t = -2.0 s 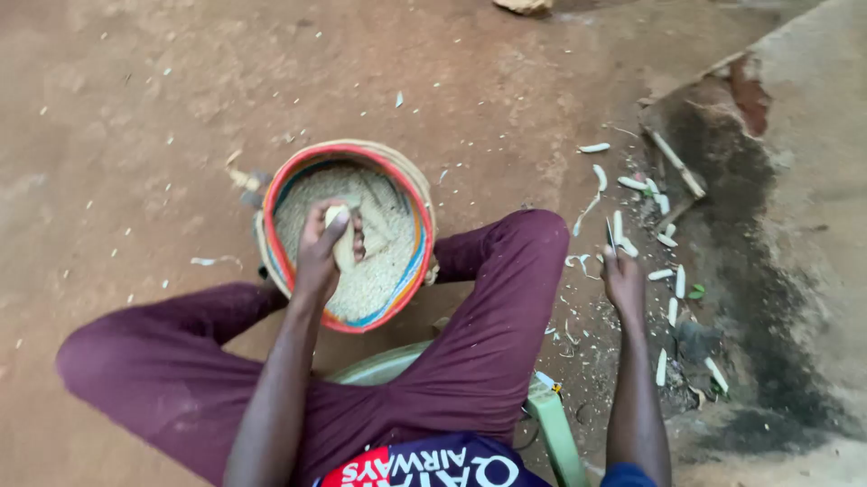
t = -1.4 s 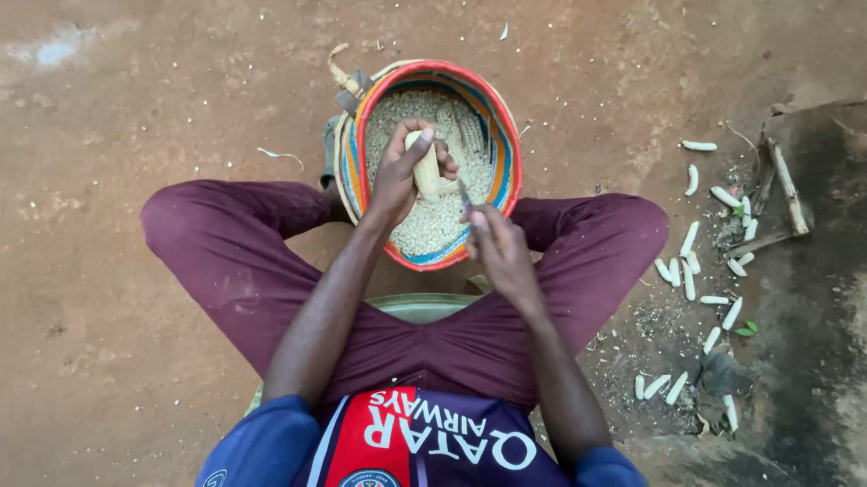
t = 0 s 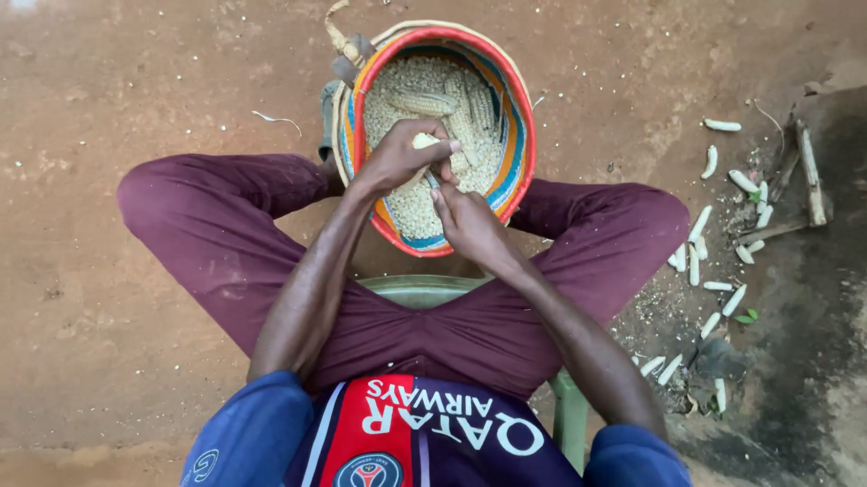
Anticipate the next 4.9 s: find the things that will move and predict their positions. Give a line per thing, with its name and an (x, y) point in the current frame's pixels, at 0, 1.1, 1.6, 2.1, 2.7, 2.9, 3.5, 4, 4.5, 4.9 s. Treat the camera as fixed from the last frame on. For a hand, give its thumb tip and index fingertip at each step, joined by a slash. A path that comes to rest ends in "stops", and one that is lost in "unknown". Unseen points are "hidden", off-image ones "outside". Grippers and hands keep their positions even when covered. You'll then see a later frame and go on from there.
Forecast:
white corn cob: (427, 149) (417, 159) (410, 156) (418, 153) (418, 156) (419, 156) (417, 156) (420, 164) (418, 157) (419, 164)
small knife: (433, 183) (430, 179) (423, 169) (433, 168) (432, 169) (425, 172) (437, 161) (433, 162) (431, 166) (432, 156)
left hand: (461, 150)/(453, 156) (440, 113)/(435, 130) (422, 110)/(419, 122) (414, 99)/(428, 128) (420, 99)/(432, 127) (426, 105)/(433, 131) (412, 101)/(429, 131) (441, 120)/(441, 151) (440, 129)/(436, 152) (432, 117)/(443, 137)
right hand: (435, 195)/(442, 215) (428, 192)/(434, 213) (421, 191)/(429, 188) (432, 186)/(438, 197) (431, 181)/(431, 199) (420, 190)/(425, 195) (436, 177)/(436, 191) (432, 177)/(426, 198) (421, 186)/(427, 199) (432, 166)/(432, 187)

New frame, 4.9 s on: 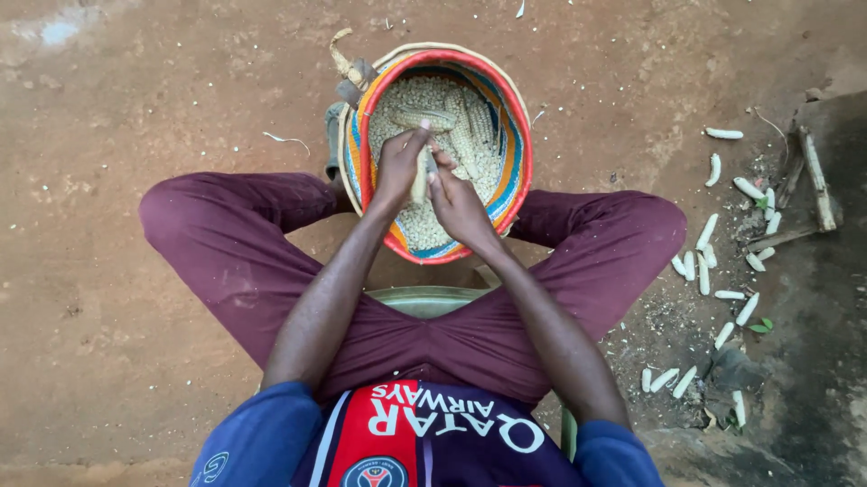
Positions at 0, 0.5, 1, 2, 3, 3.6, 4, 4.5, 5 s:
white corn cob: (420, 174) (421, 177) (420, 167) (416, 176) (428, 181) (423, 180) (415, 193) (416, 188) (418, 184)
left hand: (432, 130)/(442, 149) (424, 126)/(432, 154) (413, 117)/(441, 132) (431, 132)/(427, 161) (440, 123)/(466, 163) (443, 139)/(444, 157) (423, 126)/(436, 178) (438, 140)/(435, 175) (410, 121)/(432, 162)
right hand: (433, 177)/(432, 196) (425, 190)/(438, 185) (441, 173)/(441, 197) (413, 188)/(424, 196) (439, 180)/(434, 194) (429, 173)/(423, 199) (426, 189)/(429, 189) (420, 199)/(425, 197) (428, 197)/(429, 173)

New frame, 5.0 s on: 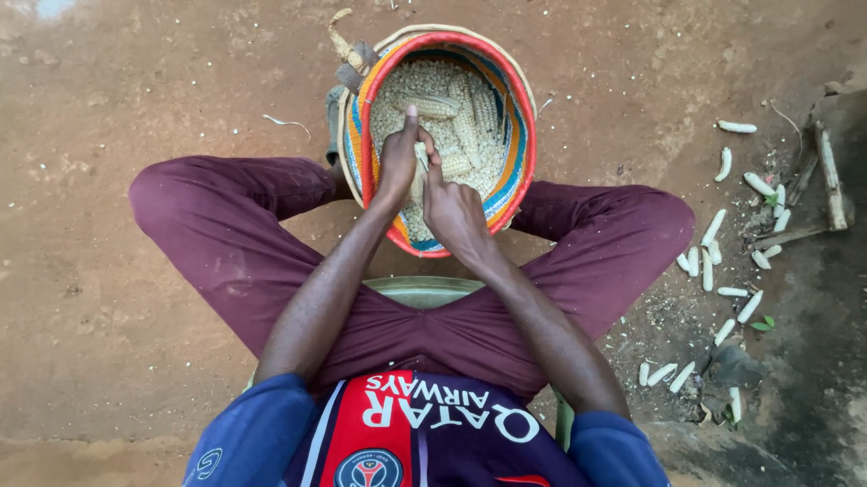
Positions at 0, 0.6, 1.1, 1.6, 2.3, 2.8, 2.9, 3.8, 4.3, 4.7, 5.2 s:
white corn cob: (419, 173) (414, 154) (414, 156) (413, 147) (415, 159) (409, 152) (408, 154) (410, 162) (405, 147) (399, 147) (410, 154)
left hand: (411, 107)/(434, 151) (409, 111)/(421, 118) (410, 111)/(424, 121) (433, 118)/(436, 135) (416, 112)/(424, 129) (400, 102)/(413, 121) (399, 100)/(413, 121) (418, 109)/(419, 131) (391, 93)/(402, 114) (379, 95)/(390, 114) (409, 96)/(414, 122)
right hand: (428, 187)/(430, 162) (431, 170)/(437, 183) (421, 178)/(424, 197) (430, 182)/(426, 198) (432, 166)/(428, 194) (421, 187)/(426, 197) (416, 191)/(418, 203) (436, 195)/(435, 182) (424, 190)/(429, 194) (421, 192)/(421, 188) (437, 188)/(443, 189)

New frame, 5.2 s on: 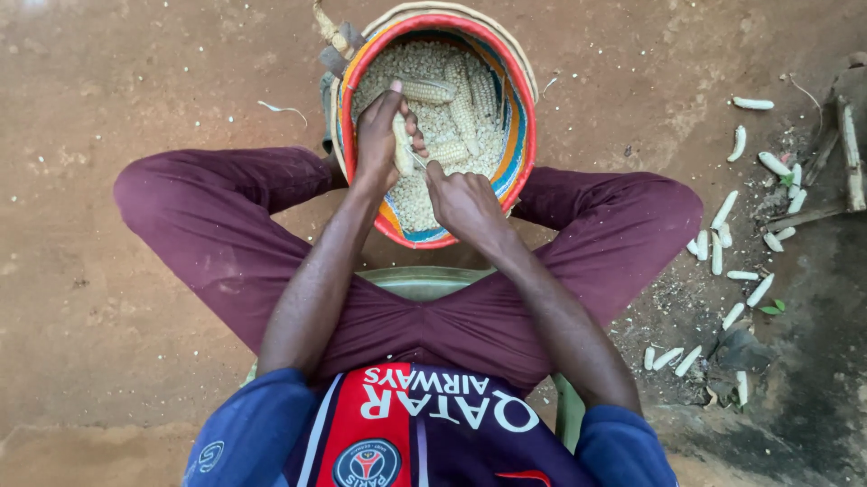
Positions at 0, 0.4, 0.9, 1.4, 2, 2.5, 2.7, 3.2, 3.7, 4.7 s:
small knife: (421, 162) (420, 148) (423, 147) (430, 147) (413, 159) (414, 157) (411, 156) (415, 159) (419, 158) (419, 140)
left hand: (399, 83)/(405, 111) (401, 89)/(419, 116) (408, 97)/(424, 122) (400, 91)/(407, 88) (392, 87)/(399, 100) (426, 98)/(410, 105) (418, 94)/(401, 105) (422, 103)/(406, 111) (416, 99)/(412, 109) (411, 91)/(417, 119)
right hand: (432, 179)/(438, 180) (420, 163)/(424, 177) (428, 166)/(432, 156) (432, 158)/(436, 172) (416, 179)/(420, 186) (414, 179)/(410, 179) (412, 175)/(412, 165) (417, 176)/(419, 170) (421, 177)/(429, 176) (428, 164)/(426, 142)

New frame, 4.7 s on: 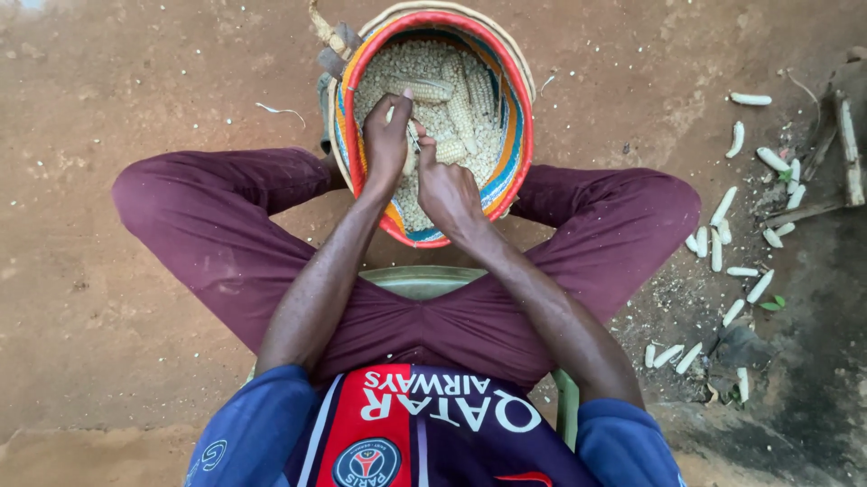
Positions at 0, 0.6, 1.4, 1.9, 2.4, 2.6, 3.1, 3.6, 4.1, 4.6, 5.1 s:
white corn cob: (405, 141) (408, 150) (408, 157) (412, 158) (410, 153) (406, 144) (403, 143) (410, 141) (412, 143) (410, 151) (417, 153)
left hand: (408, 90)/(414, 118) (392, 91)/(424, 128) (411, 102)/(427, 140) (423, 100)/(440, 137) (412, 98)/(426, 132) (426, 104)/(428, 131) (383, 86)/(411, 116) (416, 94)/(426, 122) (422, 95)/(431, 109) (425, 101)/(428, 120) (427, 97)/(451, 131)
right hand: (427, 163)/(424, 141) (423, 164)/(421, 173) (415, 163)/(409, 159) (435, 164)/(440, 158) (412, 164)/(417, 160) (415, 179)/(418, 166) (415, 163)/(421, 167) (414, 172)/(411, 168) (430, 152)/(427, 163) (413, 168)/(423, 160) (438, 158)/(444, 158)

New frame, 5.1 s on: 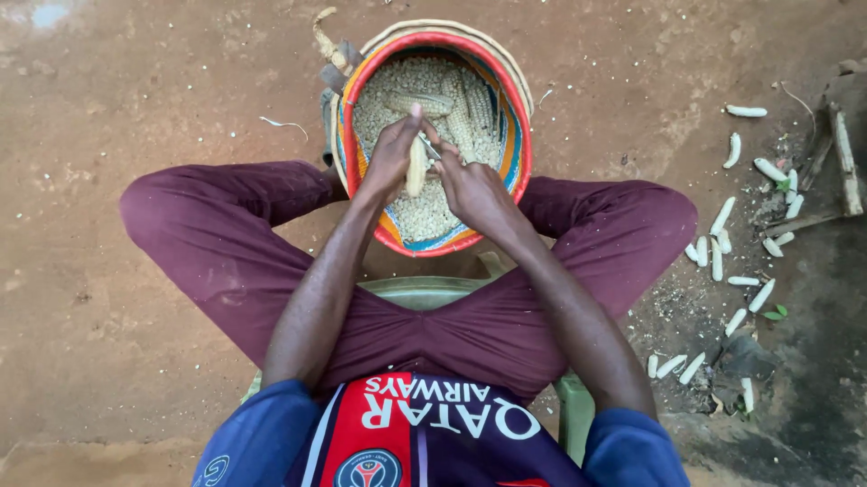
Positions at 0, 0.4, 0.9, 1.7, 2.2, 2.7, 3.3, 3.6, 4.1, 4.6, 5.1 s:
white corn cob: (416, 165) (403, 149) (401, 152) (399, 144) (398, 145) (399, 148) (395, 144) (392, 142) (407, 155) (410, 161) (405, 154)
small knife: (432, 150) (420, 162) (416, 173) (421, 170) (418, 172) (417, 171) (417, 172) (420, 164) (420, 167) (420, 162) (420, 173)
left hand: (426, 110)/(449, 144) (378, 96)/(403, 116) (381, 96)/(401, 124) (371, 89)/(392, 114) (400, 101)/(400, 106) (399, 102)/(396, 124) (372, 92)/(391, 113) (365, 91)/(386, 112) (401, 102)/(414, 127) (405, 114)/(410, 128) (396, 106)/(404, 122)
right hand: (436, 170)/(442, 170) (426, 177)/(430, 193) (413, 190)/(418, 193) (423, 186)/(429, 191) (418, 189)/(427, 195) (425, 185)/(424, 191) (418, 191)/(425, 192) (422, 184)/(430, 189) (417, 184)/(421, 193) (425, 190)/(430, 179) (420, 191)/(424, 194)

